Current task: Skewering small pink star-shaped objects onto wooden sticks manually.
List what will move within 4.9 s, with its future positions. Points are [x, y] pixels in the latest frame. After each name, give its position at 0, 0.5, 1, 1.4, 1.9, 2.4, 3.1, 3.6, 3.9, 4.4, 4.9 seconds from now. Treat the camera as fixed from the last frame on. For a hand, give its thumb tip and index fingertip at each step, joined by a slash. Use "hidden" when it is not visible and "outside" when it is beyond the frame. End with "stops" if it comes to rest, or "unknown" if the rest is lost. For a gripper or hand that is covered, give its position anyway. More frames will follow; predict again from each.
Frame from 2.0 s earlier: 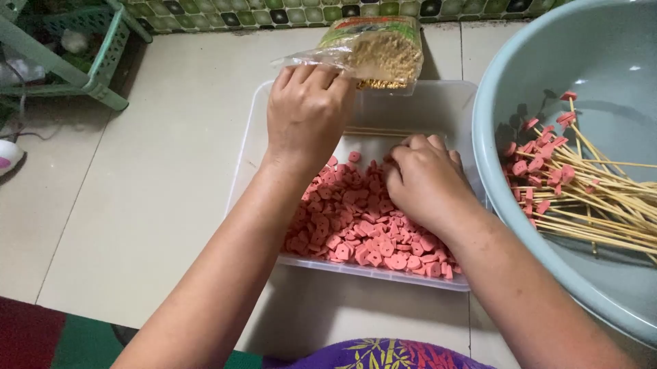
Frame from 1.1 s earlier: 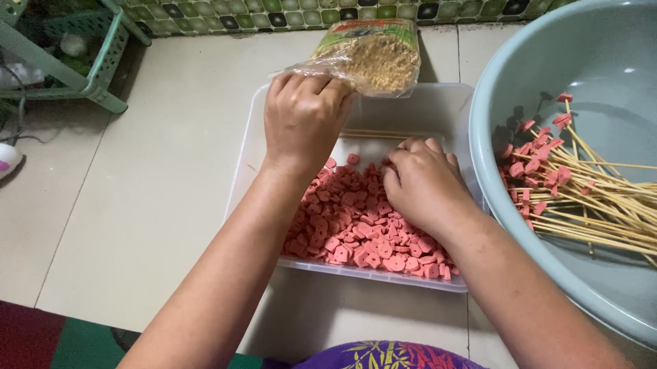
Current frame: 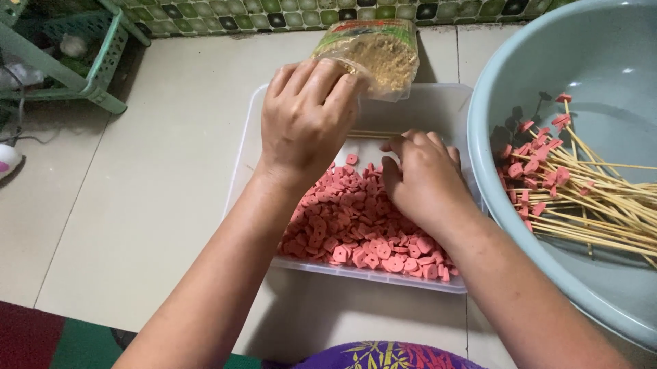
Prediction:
wooden skewer: hidden hidden [390, 133] [385, 154] [375, 131] [344, 153] [329, 170] [332, 165] [335, 164] [337, 161] [340, 160]
left hand: [357, 76]/[352, 77] [386, 94]/[374, 97] [445, 177]/[439, 182] [394, 209]/[375, 209] [369, 200]/[371, 180] [348, 198]/[354, 181] [357, 190]/[367, 180] [369, 212]/[366, 186] [371, 213]/[363, 186] [367, 202]/[365, 181] [371, 189]/[366, 178]
right hand: [393, 168]/[387, 150] [404, 120]/[393, 94] [408, 107]/[384, 109] [386, 156]/[372, 143] [382, 140]/[385, 164] [358, 160]/[385, 186] [346, 172]/[376, 193] [348, 169]/[380, 191] [352, 167]/[385, 190] [356, 166]/[390, 185] [357, 164]/[390, 184]

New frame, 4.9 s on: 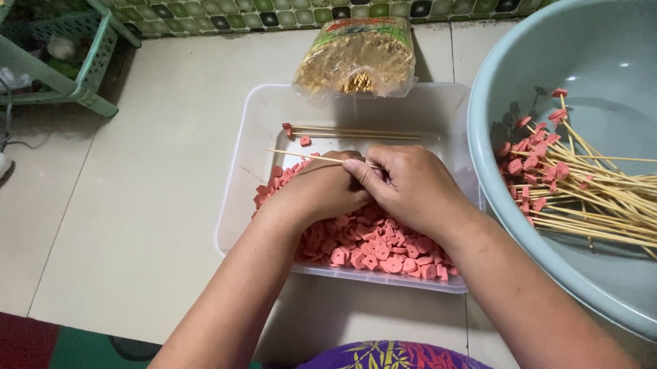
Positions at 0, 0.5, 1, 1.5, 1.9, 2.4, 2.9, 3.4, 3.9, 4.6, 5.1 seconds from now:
wooden skewer: [334, 160] [358, 137] [358, 143] [363, 145] [365, 146] [364, 146] [364, 147] [364, 148] [364, 150] [356, 146] [356, 146]
small pink foam piece: hidden hidden [300, 112] [307, 113] [311, 112] [315, 116] [315, 117] [314, 121] [306, 140] [306, 134] [306, 130]
left hand: [366, 188]/[361, 178] [318, 121]/[325, 117] [292, 115]/[293, 99] [304, 117]/[298, 101] [306, 120]/[307, 112] [308, 126]/[312, 114] [309, 129]/[312, 116] [319, 129]/[301, 107] [323, 145]/[324, 141] [320, 103]/[320, 90] [303, 100]/[304, 96]
right hand: [351, 164]/[384, 184] [375, 147]/[380, 166] [383, 159]/[365, 148] [384, 158]/[368, 150] [383, 158]/[368, 150] [383, 158]/[368, 152] [383, 160]/[369, 151] [382, 159]/[369, 154] [386, 163]/[378, 161] [390, 188]/[395, 160] [388, 188]/[389, 158]

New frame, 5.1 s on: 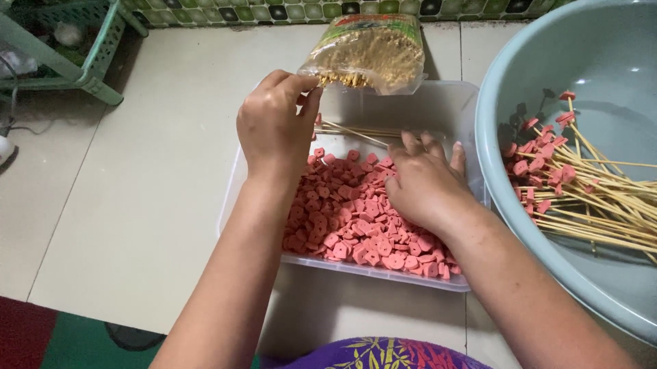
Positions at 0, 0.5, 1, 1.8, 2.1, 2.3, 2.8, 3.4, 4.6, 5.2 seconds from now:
wooden skewer: hidden hidden [377, 138] [375, 136] [376, 134] [376, 133] [376, 134] [374, 129] [363, 134] [361, 135]
left hand: [313, 90]/[314, 86] [321, 87]/[323, 94] [390, 151]/[383, 172] [420, 258]/[412, 192] [380, 214]/[390, 206] [379, 215]/[392, 205] [382, 229]/[389, 208] [369, 168]/[367, 163] [309, 106]/[313, 110] [301, 103]/[303, 99]
right hand: [394, 183]/[396, 154] [390, 175]/[391, 151] [421, 115]/[392, 118] [398, 151]/[385, 135] [394, 151]/[377, 137] [393, 151]/[376, 136] [393, 151]/[376, 136] [392, 146]/[380, 138] [386, 154]/[368, 132] [384, 151]/[362, 137]

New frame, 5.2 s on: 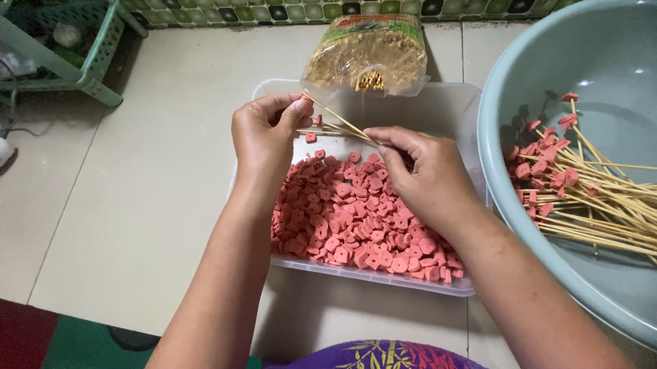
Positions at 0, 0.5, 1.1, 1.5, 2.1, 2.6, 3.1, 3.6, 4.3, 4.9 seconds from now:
left hand: [304, 103]/[306, 99] [298, 103]/[299, 100] [296, 97]/[295, 94] [304, 102]/[298, 95] [314, 108]/[310, 101] [303, 108]/[298, 100] [319, 142]/[301, 129] [320, 96]/[311, 81] [313, 80]/[318, 84] [390, 180]/[394, 164]
right hand: [388, 152]/[366, 138] [389, 156]/[368, 133] [387, 157]/[365, 137] [390, 157]/[368, 139] [392, 157]/[370, 137] [395, 153]/[377, 151] [395, 184]/[397, 164] [394, 186]/[393, 162] [391, 174]/[390, 157] [403, 143]/[392, 127]

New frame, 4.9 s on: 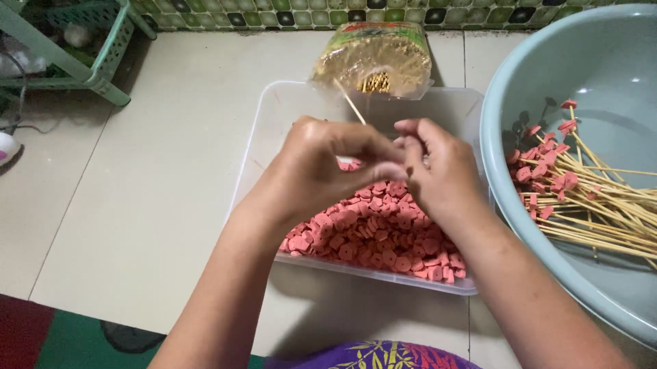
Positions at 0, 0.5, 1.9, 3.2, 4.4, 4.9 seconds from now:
wooden skewer: [368, 127] [361, 147] [378, 132] [379, 129] [367, 144] [366, 145]
left hand: [397, 177]/[401, 160] [410, 240]/[415, 220] [381, 211]/[385, 198] [365, 160]/[380, 141] [303, 116]/[290, 101] [306, 113]/[292, 99]
right hand: [409, 142]/[398, 126] [381, 159]/[376, 144] [402, 150]/[384, 141] [400, 141]/[391, 140] [387, 158]/[368, 148] [387, 163]/[373, 145]

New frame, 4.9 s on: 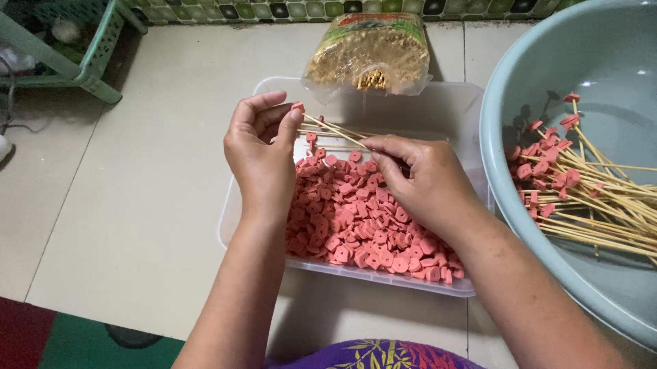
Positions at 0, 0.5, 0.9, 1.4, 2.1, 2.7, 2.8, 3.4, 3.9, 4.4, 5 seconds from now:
wooden skewer: [359, 144] [363, 142] [363, 141] [363, 124] hidden hidden hidden hidden hidden hidden hidden
left hand: [297, 111]/[281, 96] [307, 113]/[301, 99] [309, 122]/[306, 106] [309, 124]/[293, 108] [335, 113]/[329, 78] [336, 97]/[325, 93] [332, 97]/[324, 87] [322, 84]/[326, 82] [349, 92]/[343, 91] [357, 88]/[353, 86] [365, 81]/[353, 95]
right hand: [382, 162]/[367, 143] [385, 154]/[364, 145] [383, 156]/[364, 145] [402, 159]/[394, 142] [392, 190]/[396, 160] [390, 186]/[390, 159] [390, 187]/[390, 159] [389, 188]/[388, 161] [388, 186]/[388, 162] [391, 180]/[389, 159] [388, 169]/[384, 157]

